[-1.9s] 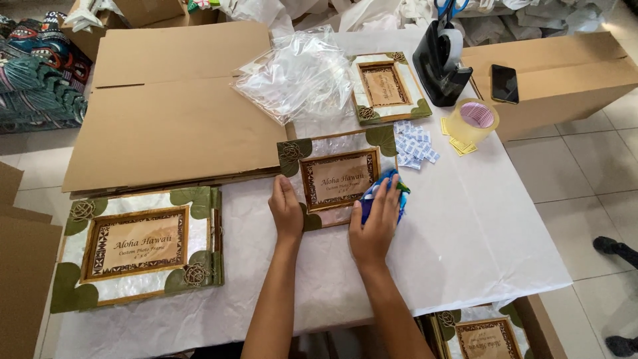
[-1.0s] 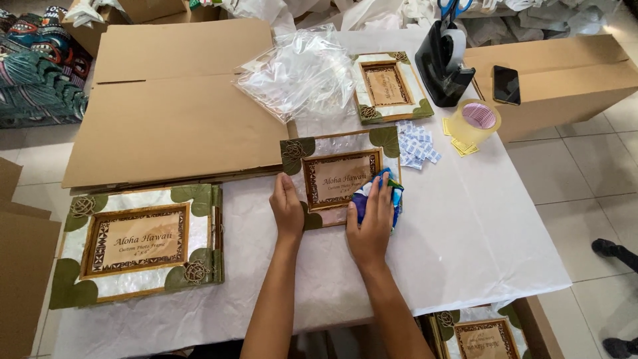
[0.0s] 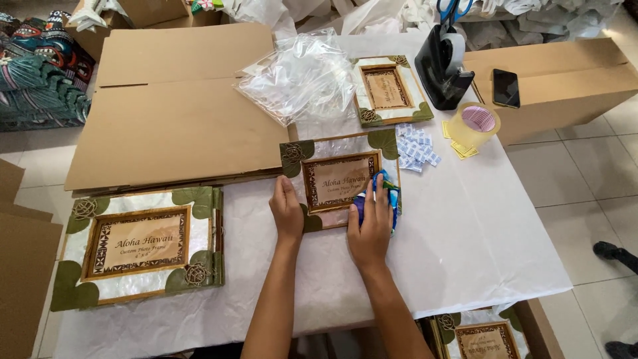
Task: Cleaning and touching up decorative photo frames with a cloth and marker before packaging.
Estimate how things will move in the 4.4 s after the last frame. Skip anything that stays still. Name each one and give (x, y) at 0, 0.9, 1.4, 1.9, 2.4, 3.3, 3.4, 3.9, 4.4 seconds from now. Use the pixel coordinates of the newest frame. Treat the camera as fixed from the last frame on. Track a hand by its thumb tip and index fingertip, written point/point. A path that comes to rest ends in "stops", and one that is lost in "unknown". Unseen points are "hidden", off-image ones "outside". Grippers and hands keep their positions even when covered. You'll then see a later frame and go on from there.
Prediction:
right hand: (354, 206)/(369, 180) (360, 204)/(384, 179) (358, 204)/(379, 179) stops

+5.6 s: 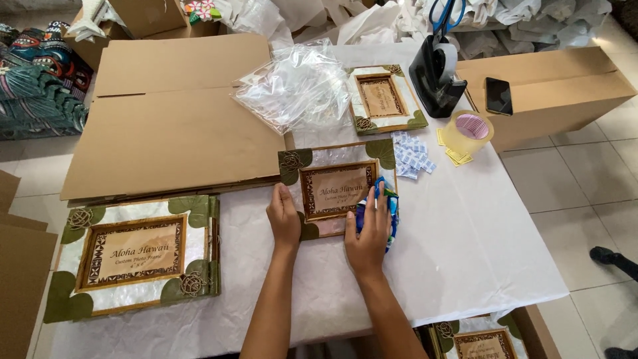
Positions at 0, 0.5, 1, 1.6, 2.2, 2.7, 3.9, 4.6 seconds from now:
blue floral cloth: (378, 208) (378, 208) (381, 209) (390, 175) (382, 176) (386, 160) (375, 156) (331, 171)
left hand: (278, 186)/(292, 201) (278, 186)/(294, 199) (287, 186)/(294, 198) (283, 186)/(293, 189) (284, 187)/(293, 188) (285, 187)/(294, 189) (285, 187)/(291, 185) (285, 185)/(291, 182)
right hand: (351, 213)/(371, 185) (351, 213)/(372, 183) (355, 211)/(376, 186) (372, 179)/(384, 152) (379, 184)/(372, 161) (377, 169)/(380, 141) (362, 173)/(364, 143) (322, 186)/(309, 164)

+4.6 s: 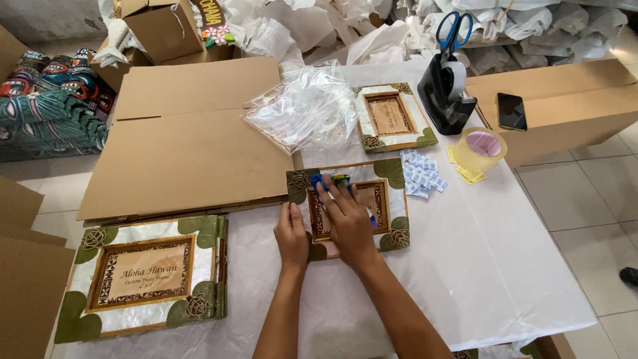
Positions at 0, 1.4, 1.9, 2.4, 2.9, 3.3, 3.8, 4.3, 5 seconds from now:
blue floral cloth: (337, 190) (377, 179) (353, 181) (375, 183) (335, 188) (371, 184) (340, 210) (359, 226) (366, 245)
left hand: (292, 204)/(298, 201) (291, 205)/(298, 202) (292, 204)/(296, 200) (293, 204)/(298, 200) (293, 205)/(301, 201) (293, 207)/(299, 202) (291, 209)/(295, 202) (291, 210)/(296, 202) (296, 228)/(301, 220)
right hand: (328, 206)/(314, 184) (349, 192)/(363, 166) (324, 203)/(335, 174) (344, 196)/(363, 170) (310, 218)/(315, 187) (341, 198)/(359, 171) (319, 232)/(320, 205) (334, 251)/(338, 222) (368, 253)/(360, 236)

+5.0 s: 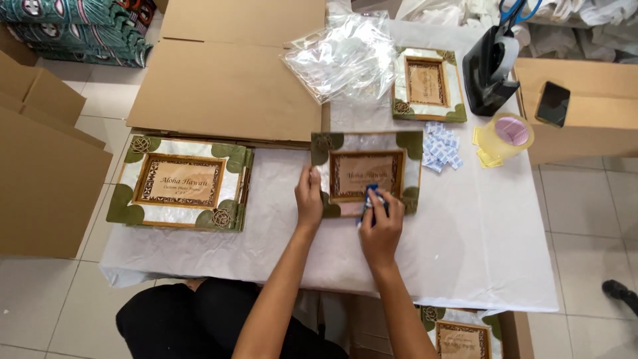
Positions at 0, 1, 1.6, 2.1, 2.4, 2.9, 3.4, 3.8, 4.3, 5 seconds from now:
blue floral cloth: (372, 199) (396, 204) (356, 217) (405, 202) (397, 204) (356, 208) (382, 207) (357, 212) (388, 223) (351, 220)
right hand: (372, 207)/(369, 191) (376, 217)/(390, 193) (358, 216)/(350, 209) (383, 212)/(407, 190) (371, 216)/(396, 195) (354, 221)/(348, 204) (379, 218)/(380, 206) (348, 212)/(355, 206) (402, 211)/(397, 203) (353, 208)/(350, 205)

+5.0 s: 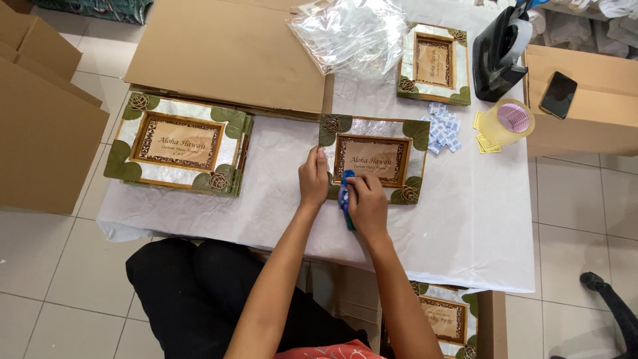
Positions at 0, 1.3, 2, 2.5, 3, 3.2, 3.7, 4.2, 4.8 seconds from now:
blue floral cloth: (347, 196) (336, 152) (336, 167) (336, 168) (340, 193) (360, 196) (390, 170) (369, 162) (339, 158)
right hand: (350, 184)/(347, 181) (340, 136)/(345, 138) (337, 154)/(341, 151) (333, 163)/(336, 158) (351, 185)/(347, 179) (380, 186)/(377, 182) (408, 153)/(409, 149) (374, 144)/(375, 139) (343, 140)/(342, 134)

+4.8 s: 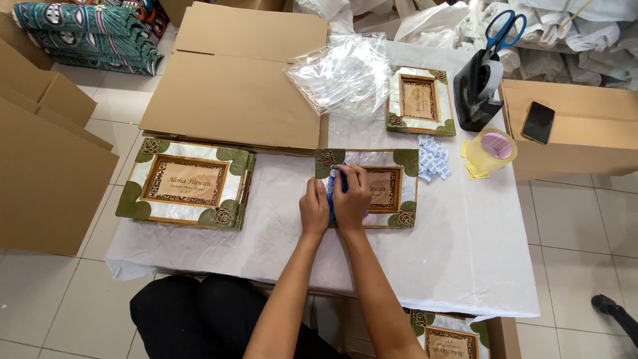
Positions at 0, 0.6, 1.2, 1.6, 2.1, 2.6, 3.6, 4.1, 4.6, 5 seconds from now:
blue floral cloth: (336, 189) (371, 191) (352, 195) (351, 193) (352, 190) (366, 163) (336, 164) (349, 158) (354, 163) (356, 160)
left hand: (319, 180)/(325, 178) (321, 181)/(326, 180) (337, 183)/(327, 178) (336, 180)/(326, 173) (332, 174)/(342, 166) (359, 161)/(369, 147) (329, 149)/(333, 140) (344, 153)/(350, 135) (365, 169)/(375, 151) (390, 170)/(376, 143)
right hand: (339, 173)/(338, 167) (381, 172)/(383, 168) (409, 171)/(417, 161) (406, 150)/(397, 163) (406, 152)/(398, 164) (415, 149)/(406, 158) (408, 150)/(397, 157) stops

